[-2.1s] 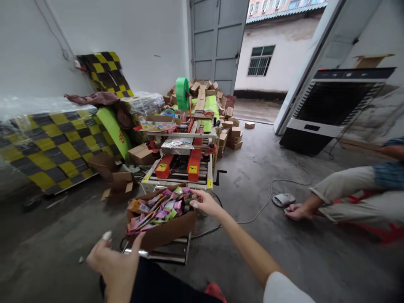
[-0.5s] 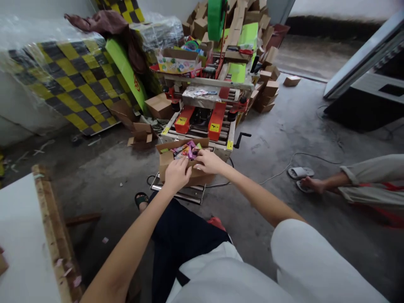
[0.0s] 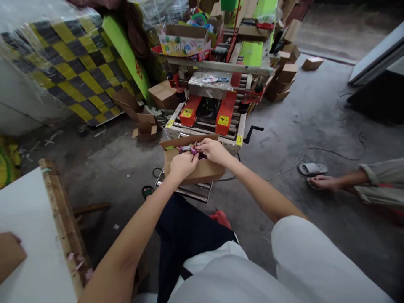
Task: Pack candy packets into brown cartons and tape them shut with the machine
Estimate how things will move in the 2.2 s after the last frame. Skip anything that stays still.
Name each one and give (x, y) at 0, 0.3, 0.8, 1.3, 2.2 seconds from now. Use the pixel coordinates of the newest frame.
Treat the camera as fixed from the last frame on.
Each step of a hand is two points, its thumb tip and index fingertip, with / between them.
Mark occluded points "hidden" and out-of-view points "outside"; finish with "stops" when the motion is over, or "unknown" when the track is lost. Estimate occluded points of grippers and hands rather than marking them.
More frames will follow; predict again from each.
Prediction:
brown carton of candy packets: (193, 160) (193, 159) (194, 159) (192, 160) (193, 170)
left hand: (197, 155)/(193, 159) (190, 153)/(195, 150) (192, 154)/(191, 156) (192, 155)/(192, 158) (182, 152)/(182, 152)
right hand: (201, 149)/(195, 149) (202, 150)/(200, 150) (202, 149)/(192, 147) (199, 152)/(197, 153) (198, 168)/(191, 159)

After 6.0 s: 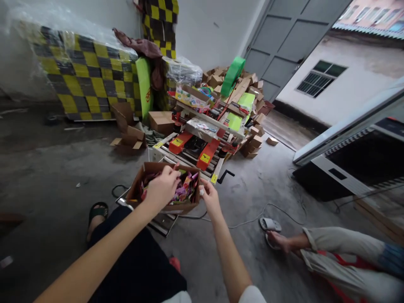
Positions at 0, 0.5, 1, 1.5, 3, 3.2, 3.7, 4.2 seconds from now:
left hand: (175, 177)/(176, 175) (162, 197)/(157, 197) (164, 186)/(159, 174) (162, 181)/(161, 185) (166, 183)/(165, 167) (166, 181)/(161, 164) (167, 200)/(168, 170) unknown
right hand: (200, 185)/(199, 178) (184, 200)/(182, 186) (182, 187)/(183, 183) (181, 174)/(176, 168) (173, 169)/(176, 160) (171, 177)/(176, 165) (174, 193)/(172, 179) (180, 173)/(180, 160)

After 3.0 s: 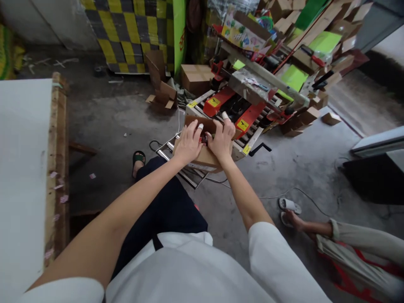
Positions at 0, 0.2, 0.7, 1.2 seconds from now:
left hand: (200, 144)/(201, 127) (200, 143)/(197, 123) (199, 161)/(201, 133) unknown
right hand: (208, 132)/(212, 122) (205, 139)/(211, 128) (206, 155)/(205, 142) (213, 137)/(214, 124)

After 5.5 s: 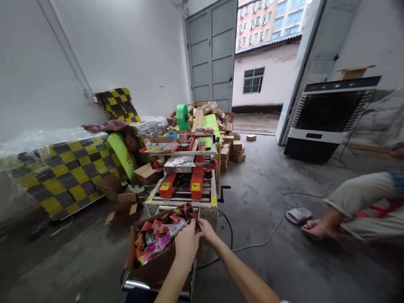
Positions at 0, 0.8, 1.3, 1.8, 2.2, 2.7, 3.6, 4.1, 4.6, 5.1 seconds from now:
brown carton of candy packets: (161, 242) (171, 238) (169, 240) (169, 237) (171, 233) (171, 237) (171, 235) (174, 239) (183, 246) (183, 241)
left hand: (196, 234)/(194, 221) (164, 234)/(164, 237) (142, 247)/(133, 244) (167, 262)/(163, 249) (166, 248)/(158, 241) (163, 246)/(161, 226) (183, 256)/(171, 235) (163, 249)/(159, 235) (171, 255)/(167, 242) (174, 258)/(165, 245)
right hand: (191, 221)/(192, 225) (195, 221)/(194, 214) (195, 218)/(194, 213) (186, 233)/(191, 227) (187, 220)/(186, 220) (170, 227)/(169, 227) (163, 217)/(167, 209) (172, 247)/(172, 225) (182, 220)/(178, 208) (175, 263)/(180, 227)

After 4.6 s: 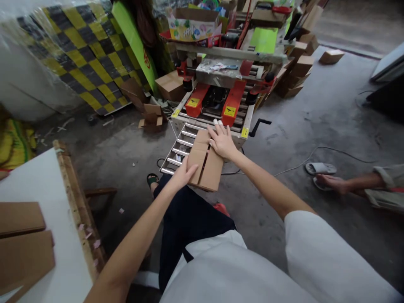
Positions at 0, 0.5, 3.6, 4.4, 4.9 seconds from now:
brown carton of candy packets: hidden hidden (177, 152) (195, 148) (194, 147)
left hand: (195, 162)/(191, 152) (198, 165)/(189, 154) (212, 163)/(214, 159) (167, 152)/(155, 148) (191, 163)/(187, 159)
right hand: (208, 138)/(205, 126) (198, 168)/(206, 144) (213, 143)/(203, 152) (225, 137)/(221, 132) (211, 156)/(212, 147)

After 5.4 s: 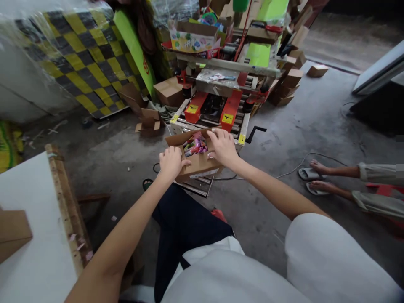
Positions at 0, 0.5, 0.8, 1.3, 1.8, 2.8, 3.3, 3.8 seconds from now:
brown carton of candy packets: (194, 154) (195, 151) (195, 151) (195, 152) (195, 158) (200, 157) (200, 157) (205, 144)
left hand: (188, 160)/(178, 154) (186, 161)/(179, 155) (187, 160)/(187, 151) (199, 171)/(192, 154) (197, 170)/(192, 154) (189, 155)/(178, 150) (204, 182)/(189, 160) (207, 164)/(193, 145)
right hand: (206, 152)/(205, 133) (196, 156)/(190, 142) (192, 151)/(195, 152) (191, 149)/(189, 148) (186, 148)/(190, 141) (197, 159)/(190, 148) (201, 154)/(191, 146) (204, 138)/(197, 131)

